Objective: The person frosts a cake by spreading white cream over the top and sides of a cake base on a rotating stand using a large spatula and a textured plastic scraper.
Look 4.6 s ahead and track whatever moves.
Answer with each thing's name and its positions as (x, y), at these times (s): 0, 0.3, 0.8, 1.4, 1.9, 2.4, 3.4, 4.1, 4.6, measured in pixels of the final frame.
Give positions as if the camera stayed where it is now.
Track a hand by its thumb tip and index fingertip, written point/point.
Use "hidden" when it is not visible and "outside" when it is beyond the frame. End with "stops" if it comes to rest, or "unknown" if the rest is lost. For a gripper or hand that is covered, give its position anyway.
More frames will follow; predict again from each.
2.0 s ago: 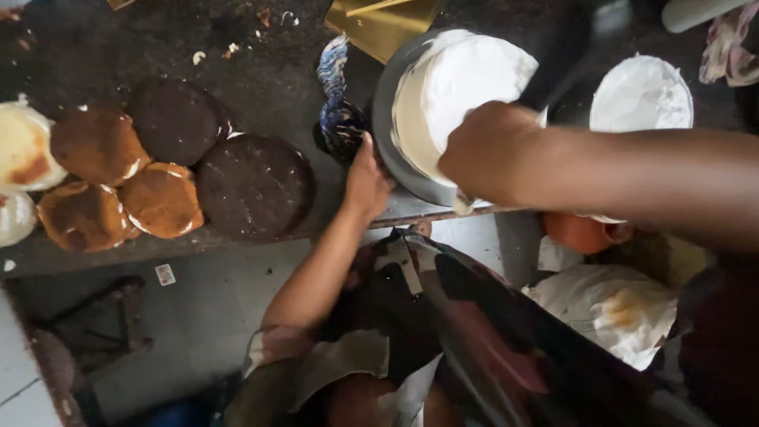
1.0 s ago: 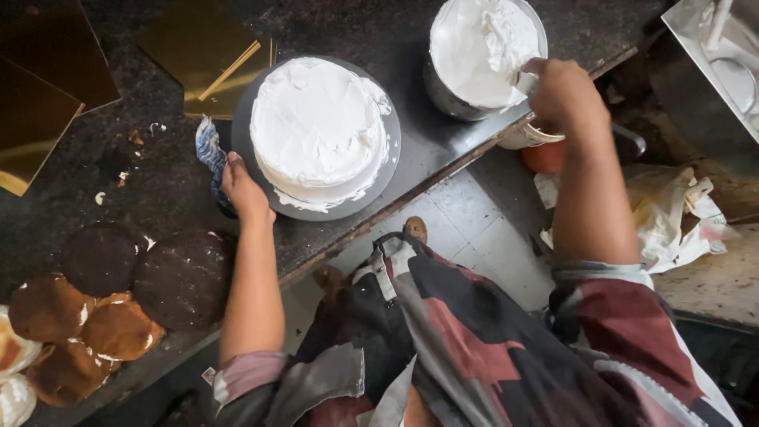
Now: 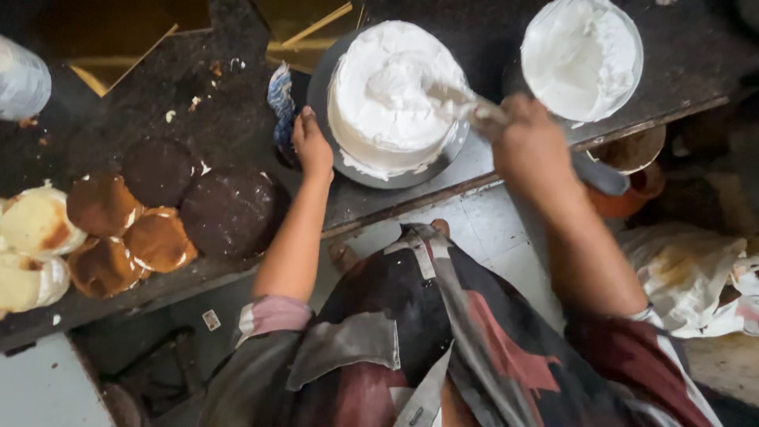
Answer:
large metal spatula with black handle: (486, 114) (484, 80) (519, 111) (512, 119) (468, 138) (466, 147) (492, 115) (462, 129) (464, 135)
left hand: (306, 116)/(313, 113) (322, 161)/(325, 151) (315, 163)/(368, 159) (307, 164)/(357, 153) (317, 156)/(378, 157) (302, 160)/(362, 157) (320, 65)/(330, 74) (400, 217)/(406, 212) (325, 166)/(338, 163)
right hand: (496, 129)/(487, 112) (479, 103)/(471, 78) (519, 131)/(515, 113) (491, 131)/(494, 111) (463, 145)/(453, 135) (467, 176)/(458, 155) (496, 136)/(491, 119) (473, 150)/(463, 130) (479, 155)/(467, 136)

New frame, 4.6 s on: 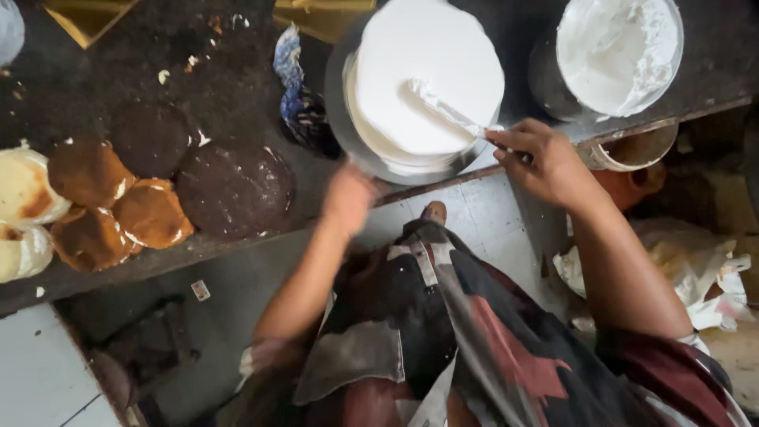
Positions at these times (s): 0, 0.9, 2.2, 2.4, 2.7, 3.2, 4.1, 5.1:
large metal spatula with black handle: (486, 133) (506, 135) (488, 133) (480, 133) (480, 137) (472, 195) (556, 166) (457, 89)
white frosted cake: (425, 81) (414, 84) (417, 82) (409, 87) (415, 85) (420, 87) (412, 91) (426, 78)
left hand: (332, 151)/(346, 149) (306, 123)/(345, 120) (402, 223)/(401, 213) (297, 152)/(299, 138) (366, 184)/(374, 175) (378, 197)/(378, 173) (402, 183)/(416, 192) (326, 149)/(366, 131)
right hand: (500, 156)/(488, 134) (520, 161)/(505, 138) (500, 163)/(496, 139) (490, 160)/(485, 134) (488, 159)/(481, 137) (492, 222)/(471, 200) (548, 181)/(544, 176) (458, 156)/(444, 143)

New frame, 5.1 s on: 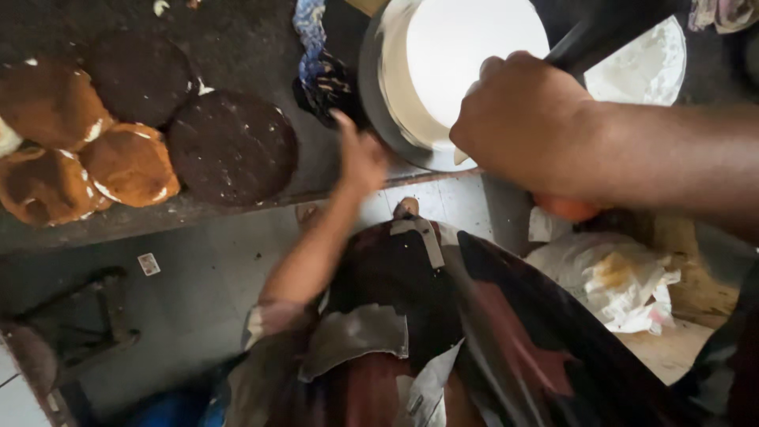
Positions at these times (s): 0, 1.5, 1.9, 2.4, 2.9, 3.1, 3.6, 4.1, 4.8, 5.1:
large metal spatula with black handle: (540, 81) (513, 71) (509, 74) (501, 60) (502, 54) (501, 43) (492, 47) (496, 57) (587, 50) (576, 117)
white frosted cake: (465, 65) (464, 66) (465, 67) (459, 71) (464, 68) (462, 73) (456, 60) (463, 67) (449, 63) (393, 57)
round grey rotating cake stand: (453, 78) (458, 80) (453, 80) (453, 80) (463, 77) (462, 83) (454, 76) (454, 84) (434, 76) (382, 71)
left hand: (346, 120)/(388, 109) (313, 108)/(381, 91) (334, 100)/(383, 91) (321, 104)/(381, 101) (346, 107)/(406, 113) (356, 118)/(408, 127) (330, 110)/(391, 106) (320, 102)/(384, 93) (353, 109)/(357, 102) (311, 118)/(318, 115)
right hand: (522, 151)/(510, 135) (493, 132)/(482, 128) (487, 130)/(480, 125) (476, 113)/(458, 102) (484, 96)/(460, 84) (477, 74)/(461, 65) (480, 111)/(463, 101) (476, 119)/(473, 112) (597, 113)/(585, 95) (562, 140)/(575, 127)

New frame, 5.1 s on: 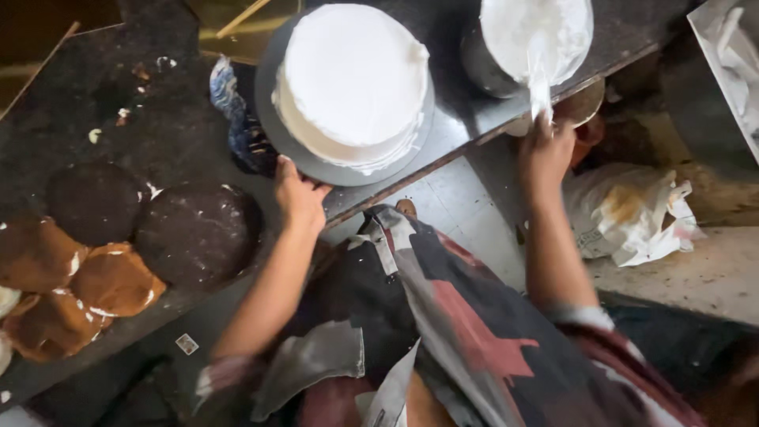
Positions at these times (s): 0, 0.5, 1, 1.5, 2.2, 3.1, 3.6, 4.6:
large metal spatula with black handle: (541, 101) (498, 111) (482, 143) (551, 118) (533, 147) (475, 159) (552, 134) (541, 125)
white frosted cake: (352, 83) (375, 77) (375, 71) (360, 73) (364, 73) (366, 68) (366, 68) (398, 70)
round grey rotating cake stand: (345, 98) (374, 88) (370, 89) (357, 90) (362, 88) (367, 81) (363, 88) (390, 88)
left hand: (287, 158)/(295, 152) (317, 5)/(329, 16) (339, 179)/(342, 168) (296, 146)/(315, 144) (287, 125)/(304, 118) (323, 185)/(322, 170) (316, 161)/(328, 160) (296, 115)/(310, 108)
right hand: (533, 126)/(543, 111) (503, 112)/(507, 79) (478, 147)/(480, 116) (551, 151)/(559, 118) (537, 162)/(525, 174) (472, 163)/(476, 130) (549, 169)/(556, 147) (538, 147)/(547, 123)

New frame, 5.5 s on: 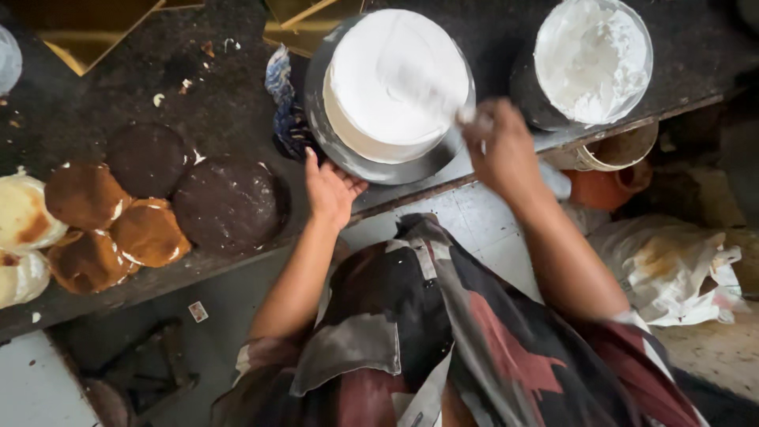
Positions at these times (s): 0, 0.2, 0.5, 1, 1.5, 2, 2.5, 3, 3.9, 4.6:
large metal spatula with black handle: (472, 121) (483, 143) (486, 150) (506, 116) (464, 135) (477, 147) (504, 114) (465, 134) (534, 129) (529, 180)
white frosted cake: (396, 84) (394, 80) (404, 82) (400, 86) (394, 79) (401, 86) (392, 81) (398, 87) (398, 87) (370, 87)
round grey rotating cake stand: (390, 101) (387, 95) (395, 97) (393, 104) (389, 99) (392, 99) (387, 101) (388, 107) (392, 102) (369, 100)
left hand: (307, 152)/(346, 148) (287, 143)/(332, 132) (300, 148)/(347, 141) (303, 165)/(356, 155) (329, 156)/(389, 164) (298, 35)/(303, 35) (302, 70)/(318, 84) (357, 174)/(369, 174) (356, 186)/(359, 177) (383, 188)/(394, 188)
right hand: (475, 139)/(475, 125) (485, 156)/(488, 149) (489, 166)/(483, 152) (498, 137)/(493, 131) (469, 147)/(465, 136) (479, 158)/(469, 146) (504, 132)/(492, 117) (478, 160)/(470, 137) (528, 165)/(521, 143) (531, 185)/(523, 186)

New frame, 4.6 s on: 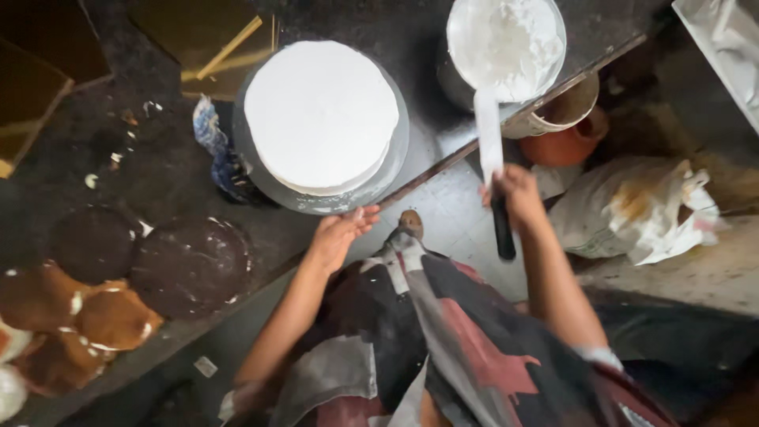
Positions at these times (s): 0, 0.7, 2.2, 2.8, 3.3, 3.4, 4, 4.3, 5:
large metal spatula with black handle: (493, 168) (410, 94) (362, 109) (372, 112) (368, 108) (366, 110) (368, 117) (368, 105) (510, 85)
white frosted cake: (320, 117) (370, 99) (366, 102) (380, 101) (373, 99) (374, 99) (379, 111) (374, 101) (366, 103)
round grey rotating cake stand: (321, 130) (366, 111) (365, 120) (376, 119) (372, 114) (373, 113) (377, 124) (374, 114) (364, 116)
left hand: (357, 211)/(368, 207) (379, 196)/(387, 202) (268, 188)/(324, 158) (253, 189)/(305, 147) (259, 193)/(311, 155) (276, 193)/(329, 159) (282, 194)/(332, 160) (273, 181)/(322, 154) (304, 179)/(303, 170)
right hand: (496, 173)/(489, 175) (419, 157)/(408, 143) (393, 170)/(366, 158) (392, 168)/(378, 170) (384, 168)/(373, 170) (388, 162)/(375, 162) (382, 168)/(376, 167) (380, 159)/(374, 155) (556, 99)/(531, 84)

